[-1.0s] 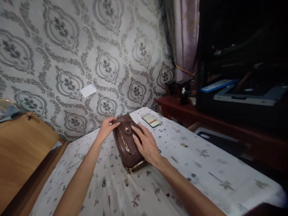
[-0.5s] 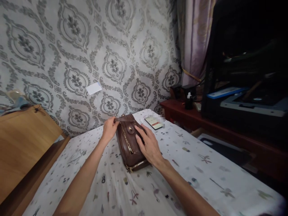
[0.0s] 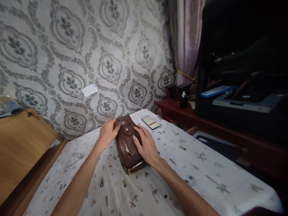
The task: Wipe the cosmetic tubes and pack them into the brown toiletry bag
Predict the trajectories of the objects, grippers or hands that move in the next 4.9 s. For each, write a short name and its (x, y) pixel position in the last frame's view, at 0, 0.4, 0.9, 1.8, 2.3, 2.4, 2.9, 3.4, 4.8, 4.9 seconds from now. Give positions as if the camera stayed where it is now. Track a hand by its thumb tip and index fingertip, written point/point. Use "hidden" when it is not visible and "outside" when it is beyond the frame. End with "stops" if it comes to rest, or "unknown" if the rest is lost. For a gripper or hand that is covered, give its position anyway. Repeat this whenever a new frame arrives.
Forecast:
left hand: (119, 125)/(119, 126) (130, 119)/(130, 121) (131, 120)/(129, 121) (132, 120)/(130, 122) (133, 118)/(128, 121) (133, 118)/(128, 121) (134, 121)/(130, 122) (132, 127)/(131, 123) (134, 146)/(130, 124) (134, 145)/(130, 124)
right hand: (135, 136)/(133, 128) (132, 131)/(131, 126) (130, 128)/(129, 127) (134, 130)/(135, 122) (138, 135)/(136, 126) (138, 135)/(136, 126) (140, 134)/(139, 125) (142, 132)/(140, 130) (140, 145)/(140, 129) (140, 144)/(141, 129)

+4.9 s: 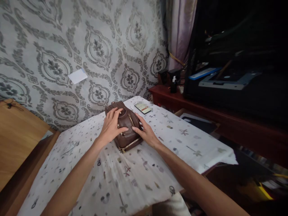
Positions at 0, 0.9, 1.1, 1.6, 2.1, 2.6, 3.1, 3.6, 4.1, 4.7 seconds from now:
left hand: (127, 127)/(123, 109) (112, 110)/(112, 113) (112, 110)/(112, 114) (111, 113)/(113, 112) (117, 111)/(117, 109) (125, 105)/(124, 107) (126, 106)/(124, 110) (127, 107)/(124, 110) (127, 113)/(126, 109) (129, 128)/(126, 112)
right hand: (133, 126)/(134, 113) (127, 134)/(127, 120) (128, 133)/(126, 121) (128, 133)/(125, 122) (128, 134)/(126, 122) (127, 135)/(126, 122) (126, 135)/(125, 122) (127, 136)/(129, 117) (137, 124)/(137, 114) (139, 121)/(138, 123)

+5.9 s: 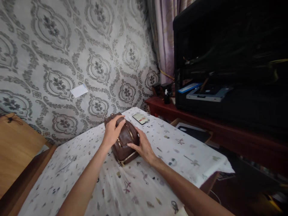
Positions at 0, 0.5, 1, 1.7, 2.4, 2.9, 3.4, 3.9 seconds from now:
left hand: (124, 120)/(126, 118) (123, 116)/(124, 123) (124, 118)/(124, 126) (114, 127)/(114, 128) (113, 126)/(112, 131) (116, 127)/(117, 123) (126, 122)/(126, 124) (127, 124)/(126, 127)

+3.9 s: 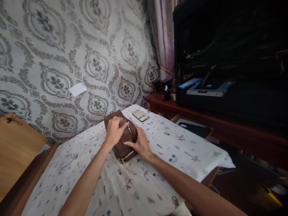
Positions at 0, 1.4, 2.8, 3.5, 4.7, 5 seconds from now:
left hand: (127, 122)/(125, 125) (126, 133)/(127, 124) (127, 120)/(126, 125) (123, 127)/(125, 122) (110, 125)/(112, 129) (111, 126)/(113, 128)
right hand: (124, 140)/(132, 124) (133, 137)/(132, 126) (127, 141)/(132, 124) (126, 143)/(133, 123) stops

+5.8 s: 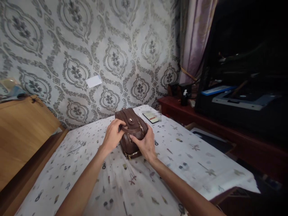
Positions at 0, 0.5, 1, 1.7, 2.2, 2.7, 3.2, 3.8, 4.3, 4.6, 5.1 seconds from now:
left hand: (124, 127)/(126, 126) (124, 125)/(125, 127) (126, 127)/(127, 130) (128, 130)/(128, 133) (129, 129)/(129, 131) (129, 130)/(129, 133) (131, 134)/(131, 138) (128, 136)/(128, 136) (131, 139)/(131, 141) (131, 140)/(131, 142) (141, 133)/(144, 128)
right hand: (131, 135)/(145, 123) (129, 140)/(147, 123) (130, 140)/(147, 123) (130, 138)/(146, 123) (131, 136)/(145, 124) (130, 141)/(146, 123) (131, 140)/(146, 123) (131, 142)/(145, 121) (132, 142)/(144, 121) (136, 142)/(143, 120) (139, 140)/(143, 121)

